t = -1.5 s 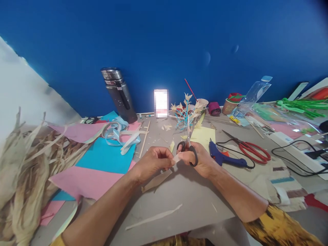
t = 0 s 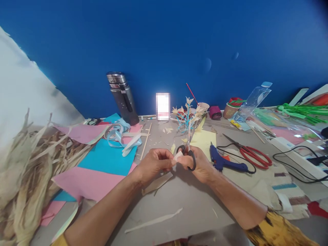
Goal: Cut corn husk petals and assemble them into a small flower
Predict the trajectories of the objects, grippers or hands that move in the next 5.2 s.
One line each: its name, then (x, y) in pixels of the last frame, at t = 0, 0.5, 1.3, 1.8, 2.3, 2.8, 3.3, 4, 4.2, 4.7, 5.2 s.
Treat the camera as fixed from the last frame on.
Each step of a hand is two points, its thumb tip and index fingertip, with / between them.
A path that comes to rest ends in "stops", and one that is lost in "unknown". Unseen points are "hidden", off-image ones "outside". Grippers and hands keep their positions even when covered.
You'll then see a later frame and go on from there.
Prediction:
black-handled scissors: (188, 149) (188, 148) (181, 152) (187, 150) (185, 152) (175, 164) (175, 163) (187, 150) (191, 148) (190, 147) (175, 161)
small pale corn husk petal: (177, 157) (177, 164) (168, 143) (173, 152) (172, 157) (161, 143) (161, 143) (166, 148) (173, 153) (175, 163) (167, 146)
left hand: (177, 163)/(173, 164) (178, 169)/(173, 170) (170, 150)/(166, 150) (179, 160)/(174, 160) (174, 157)/(169, 160) (164, 144)/(158, 147) (163, 143)/(158, 147) (169, 149)/(165, 149) (176, 157)/(171, 157) (177, 161)/(173, 162) (169, 147)/(165, 150)
right hand: (178, 159)/(179, 155) (179, 161)/(181, 159) (178, 154)/(176, 163) (177, 158)/(178, 154) (175, 163)/(177, 159) (168, 175)/(175, 177) (168, 175)/(179, 179) (175, 159)/(177, 155) (178, 157)/(181, 154) (180, 156)/(181, 157) (169, 168)/(175, 179)

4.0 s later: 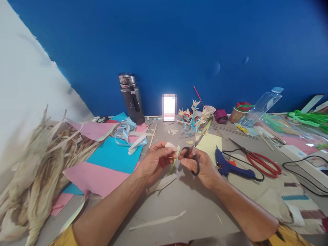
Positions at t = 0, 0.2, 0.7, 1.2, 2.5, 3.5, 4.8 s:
black-handled scissors: (193, 152) (197, 150) (196, 149) (181, 162) (197, 149) (189, 156) (182, 162)
small pale corn husk petal: (172, 148) (179, 154) (180, 163) (173, 147) (181, 161) (176, 161) (172, 146)
left hand: (175, 150)/(171, 150) (182, 158)/(177, 158) (183, 162)/(178, 163) (176, 147)/(171, 150) (182, 162)/(178, 163) (177, 158)/(175, 159) (175, 152)/(171, 153)
right hand: (181, 159)/(182, 157) (184, 158)/(186, 155) (186, 157)/(186, 159) (175, 169)/(180, 180) (185, 157)/(186, 156) (179, 164)/(185, 167) (179, 169)/(183, 183)

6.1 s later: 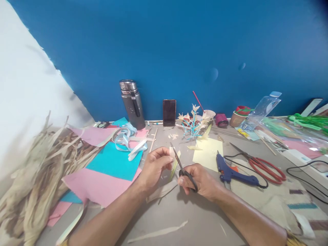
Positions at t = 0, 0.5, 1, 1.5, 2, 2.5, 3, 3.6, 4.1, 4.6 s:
black-handled scissors: (182, 169) (184, 167) (187, 173) (186, 175) (186, 176) (185, 175) (185, 175) (184, 177) (188, 165) (200, 157)
small pale corn husk petal: (172, 152) (170, 150) (172, 155) (169, 157) (169, 158) (169, 157) (169, 156) (166, 158) (170, 152) (184, 165)
left hand: (174, 159)/(171, 160) (172, 156)/(168, 158) (170, 157)/(165, 159) (169, 157)/(165, 149) (169, 158)/(166, 150) (170, 158)/(167, 150) (169, 156)/(165, 148) (167, 156)/(164, 148) (169, 152)/(164, 146) (186, 167)/(182, 164)
right hand: (176, 181)/(187, 193) (177, 178)/(189, 191) (188, 182)/(195, 197) (188, 188)/(196, 200) (186, 189)/(196, 201) (185, 189)/(196, 200) (183, 189)/(195, 199) (182, 193)/(195, 201) (180, 180)/(185, 180) (187, 165)/(190, 162)

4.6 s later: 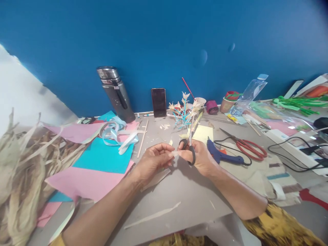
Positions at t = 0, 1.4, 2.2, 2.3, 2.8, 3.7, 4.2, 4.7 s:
black-handled scissors: (189, 144) (181, 150) (179, 156) (176, 159) (164, 148) stops
small pale corn husk petal: (175, 153) (169, 144) (172, 152) (170, 151) (167, 148) (165, 146) (169, 154) (174, 158)
left hand: (176, 155)/(172, 153) (170, 149)/(167, 149) (173, 152)/(169, 157) (172, 151)/(168, 156) (167, 149)/(164, 154) (165, 148)/(163, 152) (173, 153)/(168, 157) (177, 161)/(173, 163)
right hand: (177, 153)/(180, 150) (178, 157)/(185, 151) (186, 162)/(181, 154) (187, 161)/(183, 158) (163, 98)/(169, 98) (167, 105)/(173, 107) (167, 153)/(172, 148) (171, 160)/(176, 157)

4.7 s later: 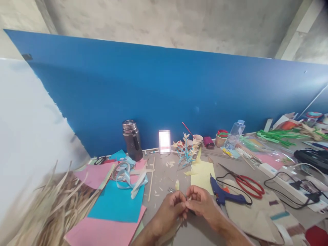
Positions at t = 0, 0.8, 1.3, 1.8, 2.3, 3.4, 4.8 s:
small pale corn husk petal: (186, 201) (187, 209) (187, 211) (188, 208) (186, 197) (182, 190) (175, 160)
left hand: (190, 205)/(186, 207) (189, 210)/(185, 211) (189, 211)/(184, 213) (189, 209)/(184, 211) (187, 200)/(183, 204) (181, 193)/(177, 196) (177, 165)/(173, 165)
right hand: (184, 204)/(187, 200) (188, 205)/(188, 203) (187, 204)/(189, 204) (189, 200)/(188, 202) (191, 188)/(188, 192) (186, 189)/(186, 188) (189, 209)/(188, 212)

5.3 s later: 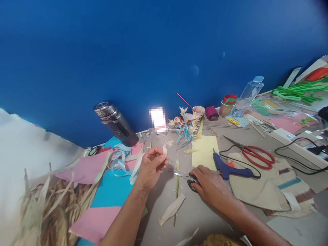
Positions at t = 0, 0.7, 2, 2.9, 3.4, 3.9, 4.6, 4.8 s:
black-handled scissors: (188, 178) (192, 170) (181, 178) (197, 171) (199, 184) (206, 237) outside outside
small pale corn husk petal: (165, 150) (165, 150) (170, 155) (167, 144) hidden hidden hidden hidden
left hand: (168, 156)/(163, 155) (167, 156)/(162, 152) (174, 161)/(170, 162) (168, 146)/(165, 146) (182, 167)/(182, 164) (188, 194)/(190, 185) (193, 215)/(204, 217) (192, 213)/(203, 217)
right hand: (195, 183)/(194, 179) (190, 184)/(189, 179) (178, 185)/(182, 188) (202, 172)/(196, 183) (207, 188)/(187, 191) (209, 237)/(196, 222) outside/(201, 239) outside/(203, 243)

